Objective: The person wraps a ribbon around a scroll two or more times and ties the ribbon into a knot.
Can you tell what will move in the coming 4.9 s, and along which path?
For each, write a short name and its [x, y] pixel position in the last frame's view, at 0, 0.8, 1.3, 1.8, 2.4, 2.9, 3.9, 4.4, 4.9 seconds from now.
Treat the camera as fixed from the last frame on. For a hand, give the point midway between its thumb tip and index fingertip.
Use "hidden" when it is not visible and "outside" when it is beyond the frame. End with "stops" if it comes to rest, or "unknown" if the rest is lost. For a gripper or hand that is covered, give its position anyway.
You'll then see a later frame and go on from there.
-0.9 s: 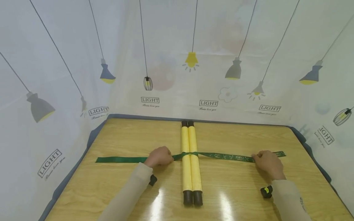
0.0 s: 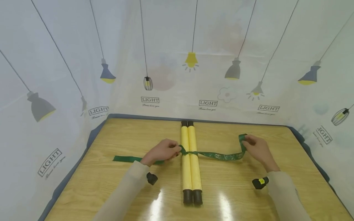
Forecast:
left hand: [179, 150] [188, 150] [188, 150] [188, 150] [188, 149] [188, 148] [185, 146] [179, 137] [180, 137]
right hand: [240, 137] [217, 133] [205, 129] [192, 127] [195, 131] [193, 139] [187, 146] stops

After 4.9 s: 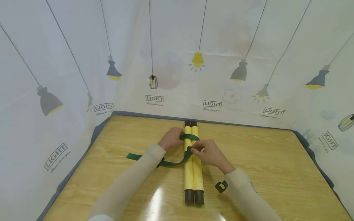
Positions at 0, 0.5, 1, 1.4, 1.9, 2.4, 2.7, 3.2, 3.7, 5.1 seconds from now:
green ribbon: [189, 153] [188, 153] [189, 152] [190, 151] [190, 150] [190, 150] [197, 154] [192, 156] [190, 155] [189, 155]
left hand: [183, 137] [183, 136] [180, 141] [181, 147] [189, 159] [205, 167] [198, 160] [191, 146] [191, 144] [185, 143]
right hand: [190, 148] [191, 148] [191, 147] [192, 147] [192, 146] [193, 145] [193, 146] [192, 146] [191, 147] [206, 162]

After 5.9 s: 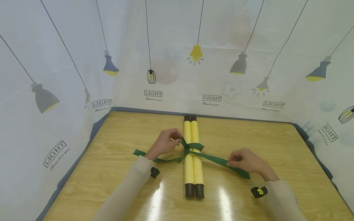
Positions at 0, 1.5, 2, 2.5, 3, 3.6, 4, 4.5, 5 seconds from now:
green ribbon: [188, 150] [194, 155] [194, 154] [195, 148] [197, 149] [196, 148] [193, 145] stops
left hand: [182, 138] [197, 150] [193, 152] [192, 147] [194, 143] [193, 141] [189, 136] [189, 136] [181, 137]
right hand: [225, 162] [207, 148] [195, 146] [196, 143] [195, 140] [196, 141] [198, 141] [198, 141] [210, 139]

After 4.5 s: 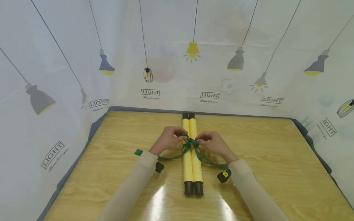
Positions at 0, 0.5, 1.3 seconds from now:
left hand: [187, 134] [180, 135] [176, 140]
right hand: [196, 139] [209, 137] [220, 144]

